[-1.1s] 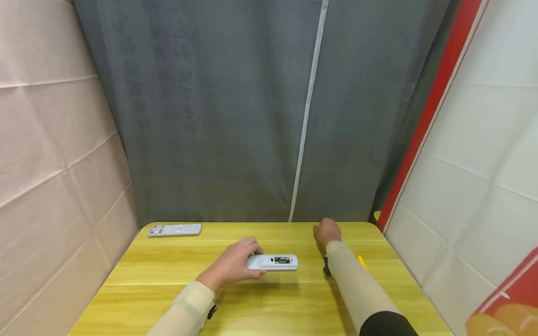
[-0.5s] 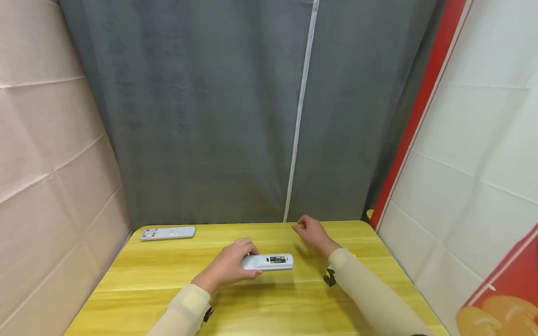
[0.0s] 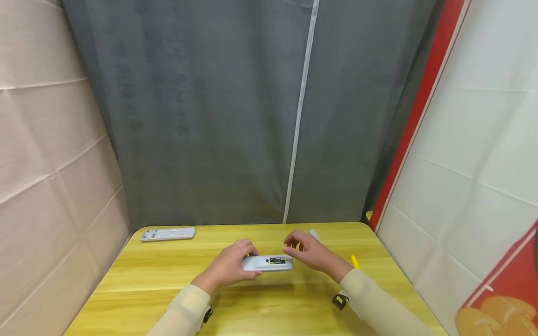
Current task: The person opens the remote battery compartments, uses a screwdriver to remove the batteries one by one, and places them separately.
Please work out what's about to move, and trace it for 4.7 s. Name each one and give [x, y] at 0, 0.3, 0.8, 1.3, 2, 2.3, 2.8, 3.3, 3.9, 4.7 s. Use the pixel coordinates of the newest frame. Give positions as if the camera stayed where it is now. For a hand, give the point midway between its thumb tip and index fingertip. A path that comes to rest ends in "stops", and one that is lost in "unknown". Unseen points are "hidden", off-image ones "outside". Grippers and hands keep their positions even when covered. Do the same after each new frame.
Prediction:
right hand: [284, 250] [279, 262] [275, 268] unknown

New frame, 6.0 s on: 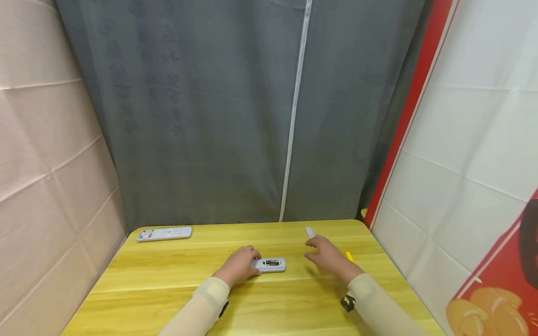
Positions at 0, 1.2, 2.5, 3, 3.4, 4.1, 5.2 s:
yellow-handled screwdriver: [351, 259] [351, 259] [353, 269] [353, 268] [345, 261] [340, 261] [335, 262]
right hand: [305, 252] [344, 248] [349, 259] [345, 258] [337, 260] [337, 262] [333, 263]

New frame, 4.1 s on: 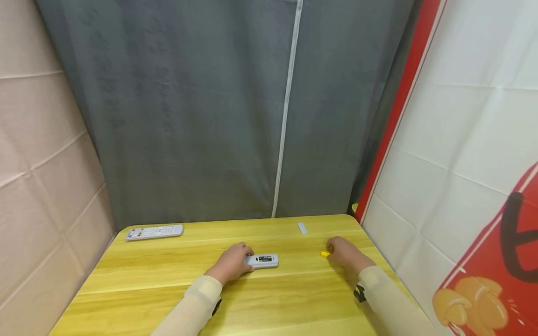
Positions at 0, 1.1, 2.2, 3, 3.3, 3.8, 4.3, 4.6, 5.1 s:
yellow-handled screwdriver: [332, 256] [327, 257] [331, 250] [330, 250] [330, 250] [331, 249] [324, 247] [314, 245] [297, 255]
right hand: [328, 257] [325, 258] [332, 258] [332, 257] [331, 256] [331, 252] [321, 250] [310, 251] [293, 260]

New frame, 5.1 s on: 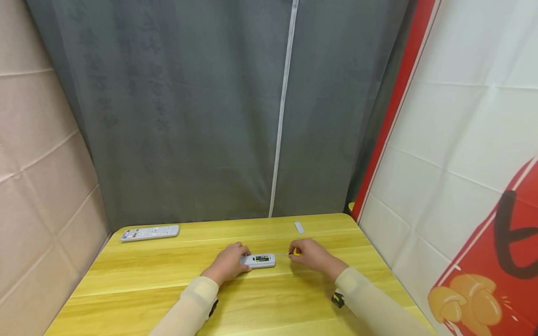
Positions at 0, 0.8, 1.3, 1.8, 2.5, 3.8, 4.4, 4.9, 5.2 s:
yellow-handled screwdriver: [294, 255] [283, 254] [276, 251] [271, 251] [274, 252] [283, 255] [282, 245] [280, 255] [279, 254]
right hand: [290, 259] [281, 260] [276, 256] [268, 254] [275, 256] [280, 257] [279, 248] [278, 260] [279, 258]

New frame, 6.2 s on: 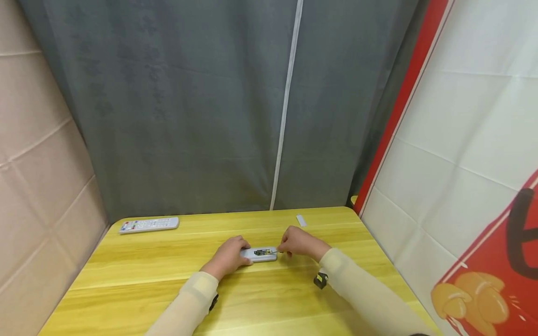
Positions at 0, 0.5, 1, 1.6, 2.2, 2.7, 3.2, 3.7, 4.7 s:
yellow-handled screwdriver: [281, 250] [280, 250] [281, 237] [282, 244] [285, 246] [284, 246] [284, 245] [283, 246] [272, 245]
small black battery: [261, 252] [259, 252] [245, 249] hidden hidden hidden hidden hidden hidden
right hand: [280, 255] [279, 255] [278, 245] [281, 249] [283, 250] [281, 250] [282, 249] [282, 249] [274, 242]

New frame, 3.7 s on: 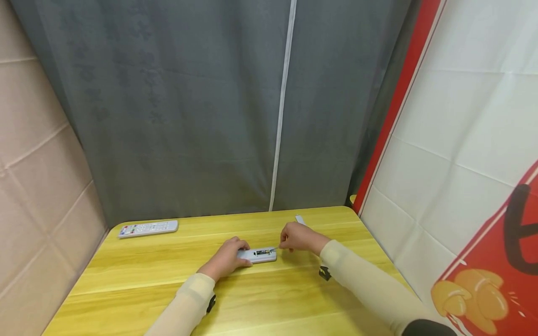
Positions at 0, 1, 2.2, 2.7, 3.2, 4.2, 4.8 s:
yellow-handled screwdriver: [282, 246] [272, 246] [285, 248] [283, 224] [285, 230] [292, 232] [300, 233]
small black battery: [263, 251] [263, 251] [264, 251] [270, 238] [273, 232] stops
right hand: [281, 250] [274, 243] [283, 252] [280, 227] [282, 232] [290, 236] [298, 236]

